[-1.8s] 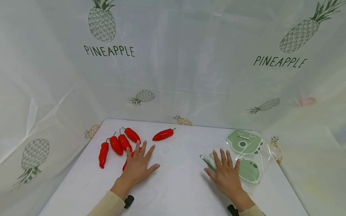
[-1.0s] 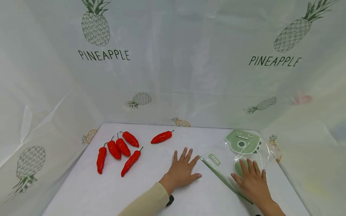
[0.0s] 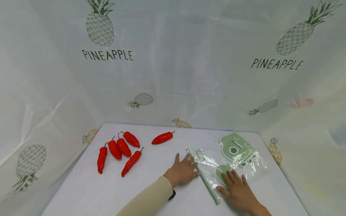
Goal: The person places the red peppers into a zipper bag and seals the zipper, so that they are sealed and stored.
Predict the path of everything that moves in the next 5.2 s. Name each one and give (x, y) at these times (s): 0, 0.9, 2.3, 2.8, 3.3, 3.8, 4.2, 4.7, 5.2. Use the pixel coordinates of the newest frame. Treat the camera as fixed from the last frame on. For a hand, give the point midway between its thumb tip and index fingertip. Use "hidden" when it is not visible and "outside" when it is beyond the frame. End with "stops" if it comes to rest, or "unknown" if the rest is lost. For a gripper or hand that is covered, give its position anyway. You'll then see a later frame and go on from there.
clear zipper bag with green dinosaur print: (229, 164) (214, 167) (213, 169) (213, 168) (213, 169) (214, 169) (212, 166) stops
left hand: (200, 172) (184, 172) (185, 206) (185, 206) (185, 206) (185, 206) (185, 206) (171, 186) (148, 169)
right hand: (222, 184) (201, 187) (181, 162) (179, 164) (183, 163) (184, 160) (183, 160) (186, 160) (188, 159)

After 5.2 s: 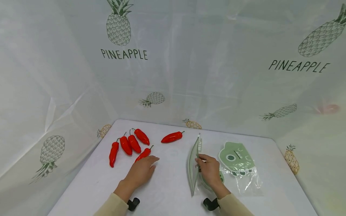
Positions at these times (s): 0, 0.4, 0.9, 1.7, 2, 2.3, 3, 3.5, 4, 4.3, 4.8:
red pepper: (143, 155) (146, 154) (146, 153) (145, 155) (145, 155) (146, 157) (151, 161) (154, 161) (157, 162) stops
left hand: (157, 166) (148, 157) (146, 156) (146, 156) (146, 154) (147, 152) (152, 155) (155, 155) (158, 156) (158, 156) (160, 155)

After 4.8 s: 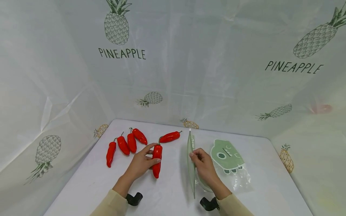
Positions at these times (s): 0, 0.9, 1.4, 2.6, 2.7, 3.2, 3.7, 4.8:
clear zipper bag with green dinosaur print: (217, 164) (211, 163) (209, 161) (198, 161) (197, 161) (196, 160) (195, 159) (190, 158)
red pepper: (157, 161) (159, 161) (166, 162) (170, 165) (170, 164) (170, 163) (169, 162) (171, 160)
left hand: (158, 155) (160, 154) (167, 153) (174, 157) (174, 156) (173, 155) stops
right hand: (191, 157) (185, 157) (181, 154) (176, 161) (176, 162) (177, 163) (176, 164) (185, 159)

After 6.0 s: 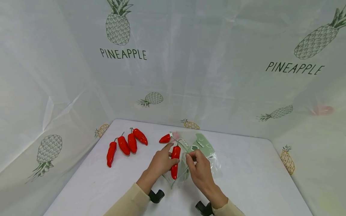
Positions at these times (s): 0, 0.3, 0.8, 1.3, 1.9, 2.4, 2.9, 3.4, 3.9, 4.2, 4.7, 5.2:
clear zipper bag with green dinosaur print: (192, 158) (191, 159) (192, 159) (193, 159) (195, 160) (195, 159) (199, 160) stops
red pepper: (175, 162) (173, 161) (174, 162) (174, 160) (179, 163) (182, 166) (196, 177) (193, 178) stops
left hand: (176, 154) (175, 153) (175, 153) (175, 152) (181, 153) (182, 156) (181, 155) (169, 151) (149, 150) (136, 143) (118, 141) (110, 146)
right hand: (188, 159) (184, 162) (183, 163) (184, 163) (187, 160) (194, 155) (193, 156) (190, 157) stops

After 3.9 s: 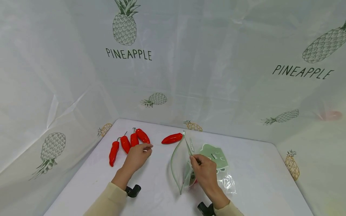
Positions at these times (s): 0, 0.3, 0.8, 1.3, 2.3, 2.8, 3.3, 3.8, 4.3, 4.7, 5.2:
red pepper: (114, 153) (114, 153) (114, 153) (114, 153) (112, 152) (112, 151) (116, 147) (124, 146) (139, 147) (153, 154) (174, 164)
left hand: (152, 151) (139, 144) (120, 141) (113, 146) (112, 146) (111, 144) (114, 141) (123, 139) (138, 139) (154, 147) (177, 155)

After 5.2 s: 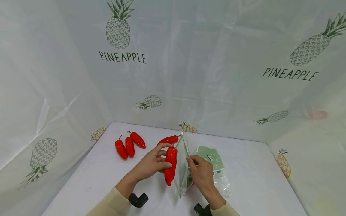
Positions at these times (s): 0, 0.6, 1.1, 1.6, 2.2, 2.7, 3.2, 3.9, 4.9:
red pepper: (192, 183) (186, 185) (182, 187) (178, 187) (178, 184) stops
red pepper: (170, 166) (174, 167) (175, 165) (174, 166) (191, 186) stops
left hand: (173, 157) (177, 159) (178, 159) (179, 161) (180, 160) (178, 158) (152, 144) (115, 134) (117, 143)

